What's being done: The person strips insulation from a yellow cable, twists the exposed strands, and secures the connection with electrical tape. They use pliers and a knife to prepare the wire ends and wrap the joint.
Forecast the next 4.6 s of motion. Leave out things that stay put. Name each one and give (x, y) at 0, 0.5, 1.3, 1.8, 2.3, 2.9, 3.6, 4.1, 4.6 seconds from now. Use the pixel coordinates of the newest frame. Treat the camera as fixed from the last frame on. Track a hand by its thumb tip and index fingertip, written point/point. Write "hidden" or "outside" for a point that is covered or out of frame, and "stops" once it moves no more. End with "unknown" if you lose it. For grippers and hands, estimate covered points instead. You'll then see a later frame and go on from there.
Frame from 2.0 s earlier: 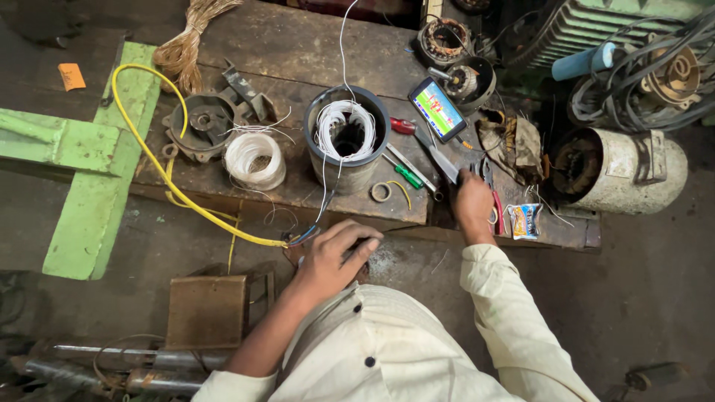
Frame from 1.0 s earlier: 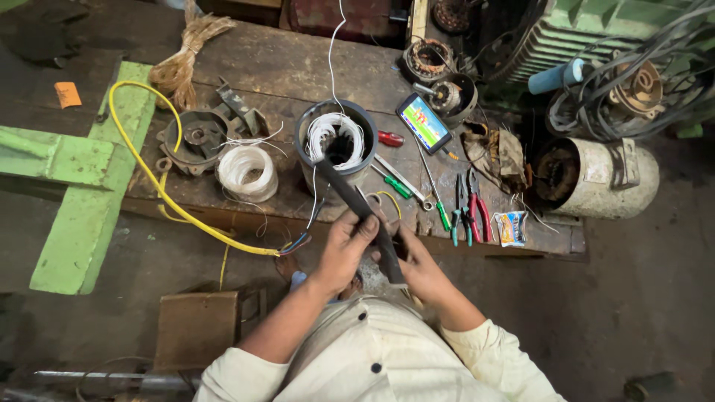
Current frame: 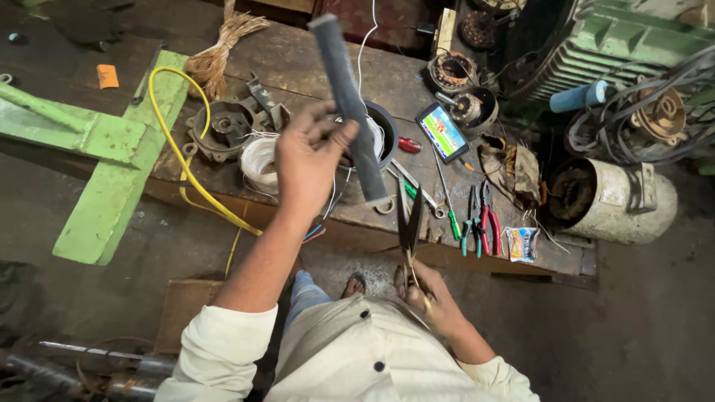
brass-handled scissors: (410, 255) (400, 247) (400, 252) (401, 247) (402, 245) (403, 246) (398, 240) (405, 235) (411, 229)
long dark rubber tape strip: (352, 109) (395, 128) (396, 116) (396, 121) (400, 143) (409, 164) (393, 179) (405, 199) (408, 211)
left hand: (355, 127)/(346, 107) (387, 170)/(384, 134) (387, 172)/(385, 136) (389, 175)/(385, 139) (391, 186)/(386, 141) (397, 172)/(395, 130) (389, 161)/(382, 128) (400, 182)/(397, 145) (414, 178)/(408, 169)
right hand: (405, 292)/(399, 287) (389, 287)/(393, 274) (395, 292)/(398, 283) (382, 283)/(401, 283) (388, 284)/(395, 277) (386, 284)/(394, 280) (379, 278)/(390, 277) (386, 269)/(391, 262) (395, 268)/(395, 262)

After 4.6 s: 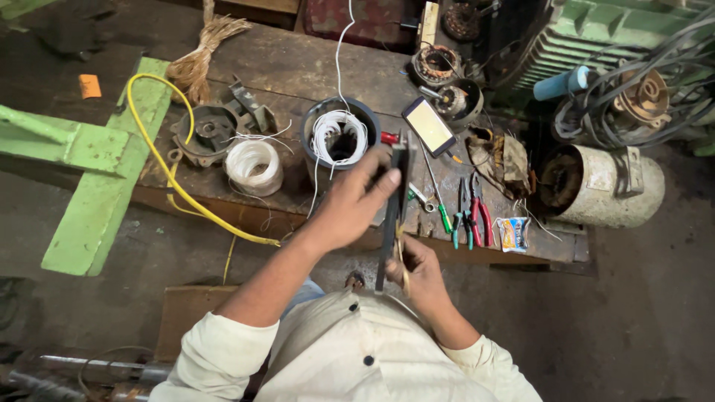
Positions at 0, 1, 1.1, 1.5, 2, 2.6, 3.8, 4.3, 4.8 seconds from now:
brass-handled scissors: (399, 226) (433, 245) (429, 245) (400, 232) (404, 216) (417, 226) (425, 201) stops
long dark rubber tape strip: (393, 207) (385, 138) (388, 147) (402, 161) (400, 162) (358, 191) (343, 249) (334, 238) (327, 240)
left hand: (397, 173)/(392, 165) (389, 140)/(379, 132) (382, 142)/(371, 126) (381, 161)/(381, 155) (380, 162)/(377, 156) (369, 192)/(363, 189) (332, 255)/(326, 253) (326, 241)/(332, 243) (322, 244)/(324, 245)
right hand: (385, 265)/(386, 259) (415, 270)/(417, 284) (410, 270)/(413, 284) (392, 254)/(389, 260) (391, 238)/(395, 248) (408, 246)/(417, 253) (357, 250)/(361, 237) (339, 247)/(339, 233) (331, 249)/(333, 238)

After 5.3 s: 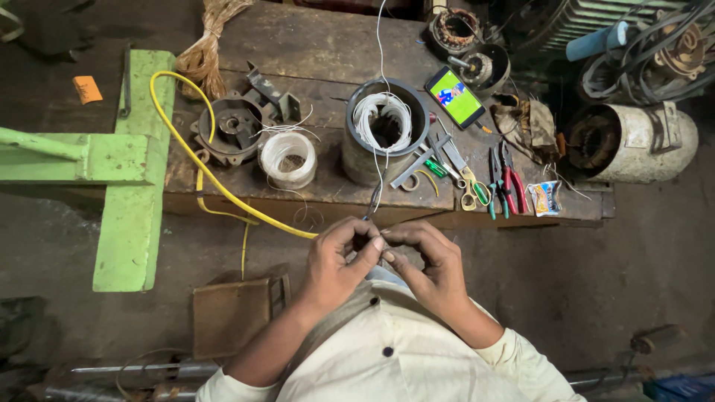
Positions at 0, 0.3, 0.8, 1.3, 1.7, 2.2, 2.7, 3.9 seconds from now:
long dark rubber tape strip: (383, 242) (383, 237) (386, 234) (379, 250) (389, 250) (395, 245) (460, 237) (408, 217)
left hand: (380, 242)/(375, 240) (378, 246)/(373, 237) (358, 250)/(355, 244) (377, 258)/(373, 247) (380, 265)/(378, 252) (379, 270)/(375, 258) (373, 277)/(371, 269) (353, 228)/(340, 216)
right hand: (388, 252)/(391, 237) (391, 247)/(394, 236) (430, 223)/(428, 222) (388, 259)/(389, 244) (397, 246)/(392, 242) (415, 240)/(411, 238) (471, 240)/(464, 242) (401, 177)/(385, 177)

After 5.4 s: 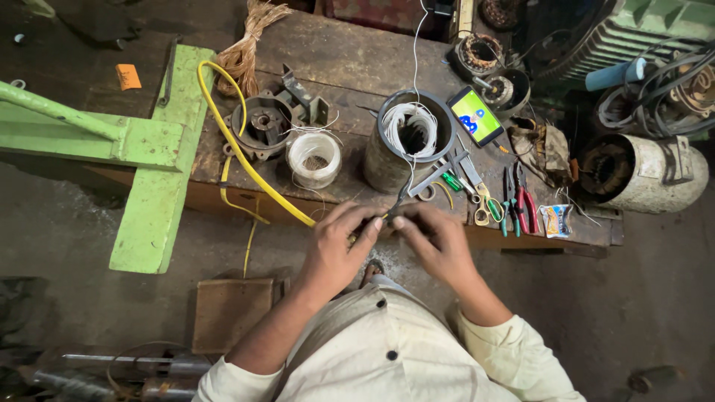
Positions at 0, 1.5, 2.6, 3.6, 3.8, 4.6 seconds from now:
long dark rubber tape strip: (388, 221) (385, 214) (395, 208) stops
thick yellow cable: (236, 152) (233, 157) (250, 164) (256, 175) (262, 172) (258, 168)
left hand: (377, 221)/(378, 210) (383, 225)/(387, 211) (390, 218)/(387, 211) (386, 220)/(382, 208) (388, 217)/(392, 208) (393, 218)/(395, 211)
right hand: (398, 220)/(397, 213) (405, 224)/(391, 205) (415, 218)/(401, 200) (409, 209)/(401, 188) (402, 221)/(399, 211) (407, 220)/(401, 205)

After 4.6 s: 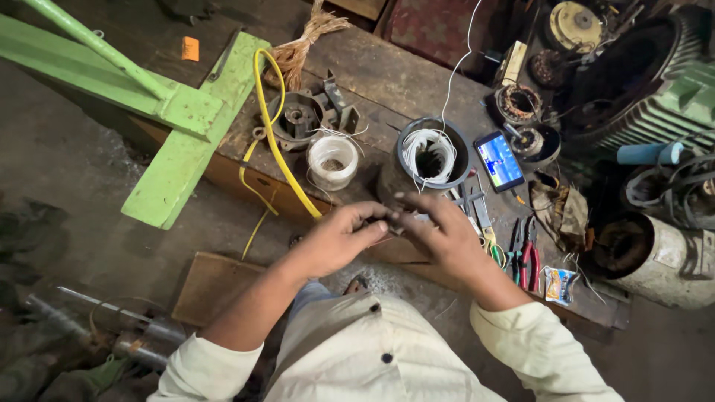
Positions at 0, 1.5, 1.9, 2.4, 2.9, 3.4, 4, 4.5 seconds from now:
long dark rubber tape strip: (394, 221) (378, 191) (387, 216) (384, 189) (394, 226) (385, 190) (394, 215) (401, 207)
thick yellow cable: (274, 147) (262, 141) (267, 140) (267, 143) (267, 144) (263, 146) (265, 147) (257, 144)
left hand: (390, 228)/(394, 223) (386, 230)/(385, 209) (383, 224)/(392, 221) (391, 235)/(389, 214) (383, 229)/(389, 221) (387, 234)/(388, 221) (383, 230)/(378, 222) (386, 228)/(383, 213)
right hand: (402, 233)/(398, 215) (382, 193)/(397, 184) (399, 237)/(394, 219) (383, 196)/(396, 186) (405, 240)/(398, 236) (396, 196)/(394, 181) (396, 225)/(402, 201) (409, 201)/(407, 185)

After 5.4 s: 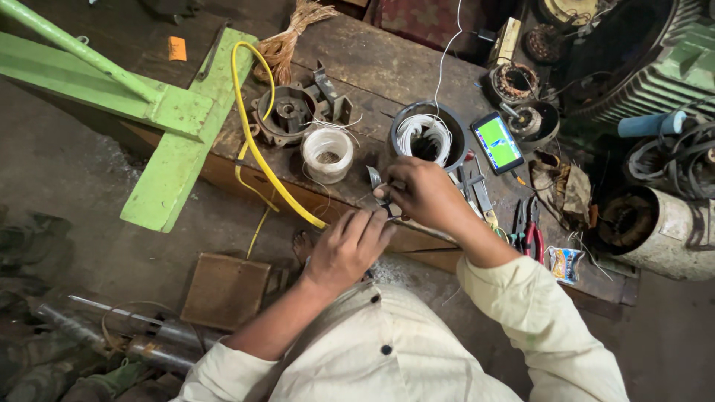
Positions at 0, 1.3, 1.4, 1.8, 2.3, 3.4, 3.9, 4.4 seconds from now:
long dark rubber tape strip: (380, 186) (374, 179) (372, 186) (381, 220) (368, 189) (373, 188) (376, 220) (370, 190)
left hand: (387, 233)/(384, 217) (384, 227)/(380, 209) (382, 224)/(376, 210) (368, 227)/(375, 219) (382, 230)/(379, 208) (380, 224)/(375, 208) (371, 230)/(374, 219) (380, 226)/(375, 215)
right hand: (380, 193)/(389, 180) (384, 193)/(382, 179) (388, 194)/(383, 174) (389, 235)/(381, 230) (380, 196)/(379, 182) (384, 189)/(380, 176) (387, 232)/(382, 230) (384, 192)/(375, 173)

